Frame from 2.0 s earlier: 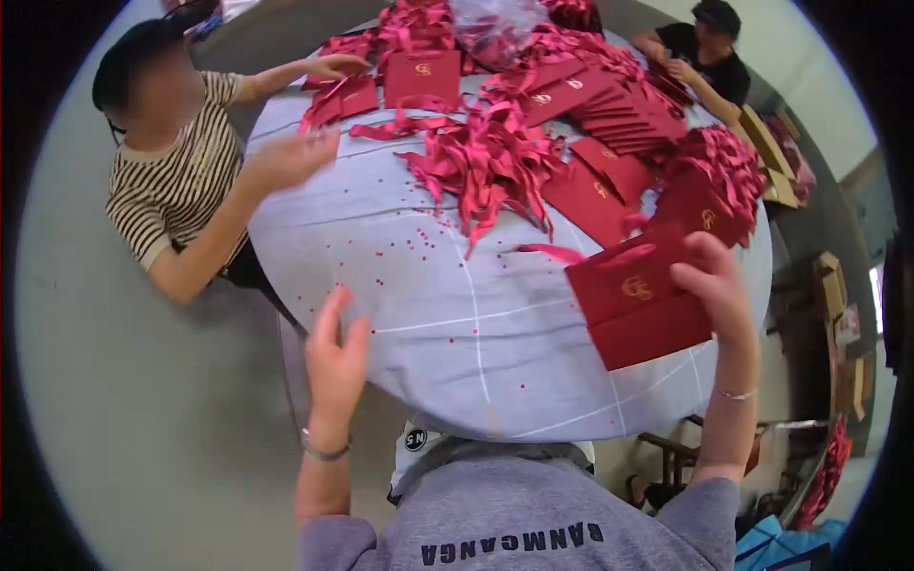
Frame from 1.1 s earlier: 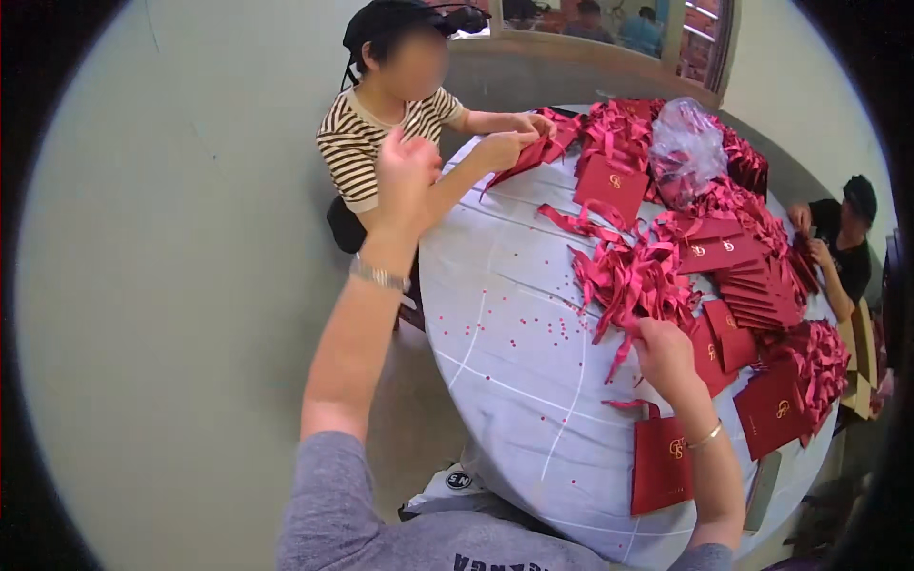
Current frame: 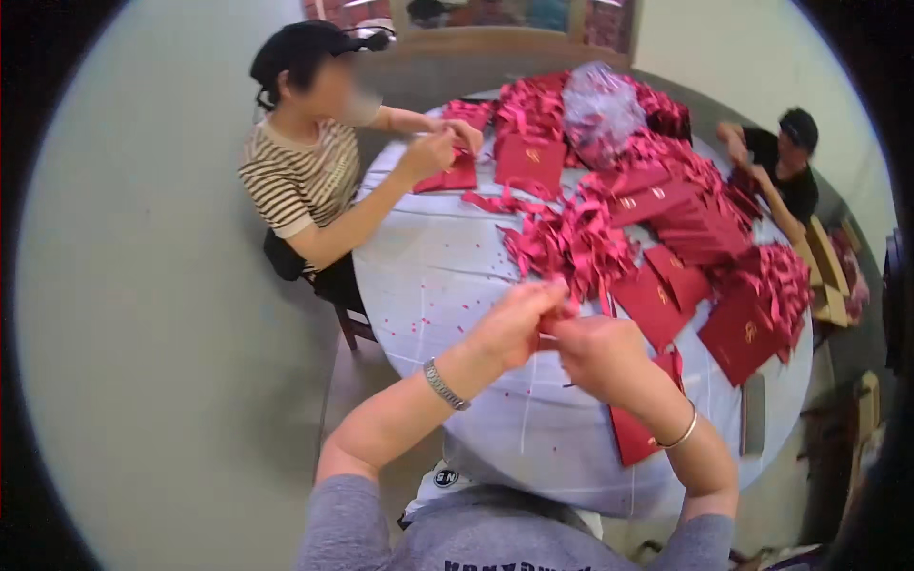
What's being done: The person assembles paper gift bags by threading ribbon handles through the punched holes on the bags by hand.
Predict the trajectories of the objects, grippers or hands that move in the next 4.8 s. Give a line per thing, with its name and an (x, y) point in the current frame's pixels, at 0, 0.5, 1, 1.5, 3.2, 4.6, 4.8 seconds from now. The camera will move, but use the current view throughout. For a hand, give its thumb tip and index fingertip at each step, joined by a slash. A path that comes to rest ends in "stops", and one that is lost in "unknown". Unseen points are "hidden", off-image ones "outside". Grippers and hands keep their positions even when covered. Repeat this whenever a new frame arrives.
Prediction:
pink satin ribbon handle: (557, 321) (552, 402) (570, 459) (612, 491) (653, 484) (668, 448) (666, 456)
left hand: (556, 285)/(566, 294) (559, 373)/(574, 372) (564, 476)/(572, 483) (558, 527)/(562, 533) (568, 522)/(564, 525) (560, 523)/(559, 522) (546, 521)/(549, 519)
right hand: (568, 342)/(565, 334) (589, 398)/(584, 389) (598, 406)/(580, 399) (707, 422)/(700, 402) (747, 406)/(742, 390) (747, 360)/(741, 344) (748, 362)/(742, 347)

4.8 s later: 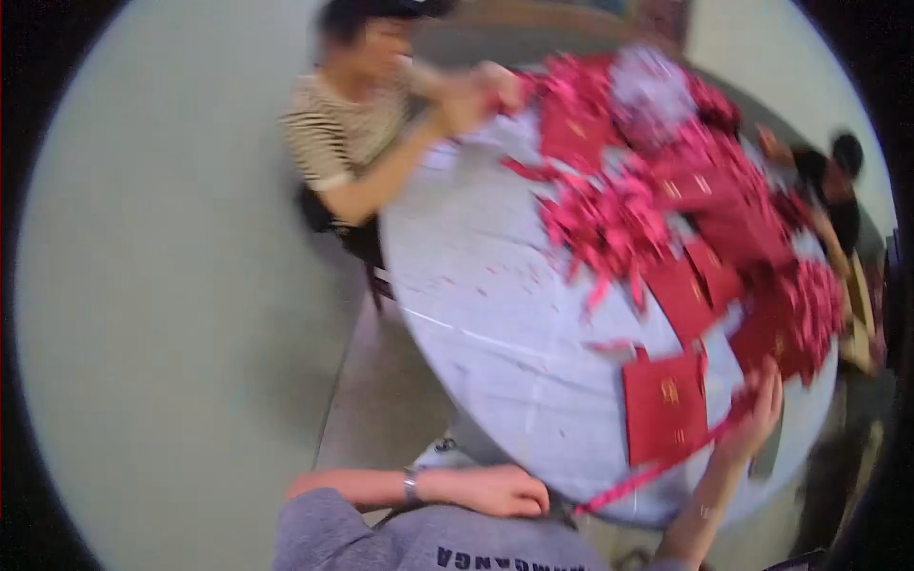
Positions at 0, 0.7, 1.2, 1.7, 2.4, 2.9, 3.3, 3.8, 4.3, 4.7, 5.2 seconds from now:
red paper gift bag with gold logo: (665, 405) (654, 419) (609, 416) (607, 410) (608, 411) (610, 410) (611, 412) (605, 424) (611, 412) (614, 426) (609, 403)
pink satin ribbon handle: (671, 461) (657, 481) (666, 426) (665, 456) (668, 462) (669, 457) (669, 458) (646, 472) (655, 457) (657, 463) (656, 396)
left hand: (535, 511)/(540, 510) (670, 384)/(659, 370) (625, 387)/(636, 376) (615, 377)/(626, 374) (627, 379)/(628, 374) (621, 378)/(621, 370) (622, 379)/(623, 370) (626, 378)/(626, 375) (633, 364)/(641, 362) (640, 381)/(650, 382) (611, 303)/(613, 304)
right hand: (769, 372)/(765, 355) (686, 413)/(683, 409) (698, 340)/(696, 333) (646, 385)/(649, 381) (644, 381)/(644, 385) (644, 379)/(646, 377) (641, 379)/(645, 377) (641, 379)/(647, 381) (651, 366)/(657, 354) (652, 389)/(662, 378) (650, 381)/(661, 360)

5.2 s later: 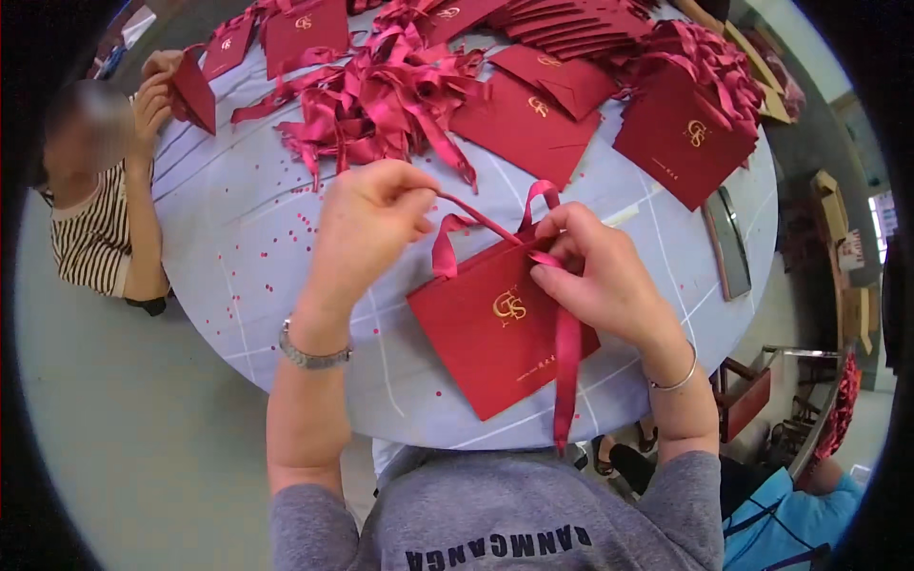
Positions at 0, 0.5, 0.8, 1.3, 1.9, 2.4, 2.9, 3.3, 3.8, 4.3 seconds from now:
red paper gift bag with gold logo: (504, 323) (507, 324) (509, 323) (506, 313) (515, 320) (506, 335) (506, 336) (501, 343) (496, 338) (493, 339)
pink satin ribbon handle: (563, 288) (557, 283) (571, 271) (555, 248) (564, 269) (518, 271) (522, 269) (513, 279) (504, 270) (503, 272)
left hand: (434, 198)/(440, 196) (429, 240)/(424, 223) (450, 297)/(441, 270) (433, 295)/(424, 267) (438, 294)/(433, 273) (447, 315)/(436, 296) (445, 323)/(451, 306) (440, 327)/(445, 314) (439, 323)/(444, 310) (432, 327)/(439, 312)
right hand: (545, 270)/(547, 234) (544, 271)/(533, 224) (571, 273)/(548, 234) (659, 311)/(647, 291) (621, 355)/(616, 350) (499, 308)/(495, 299) (500, 308)/(495, 296) (475, 331)/(476, 319) stops

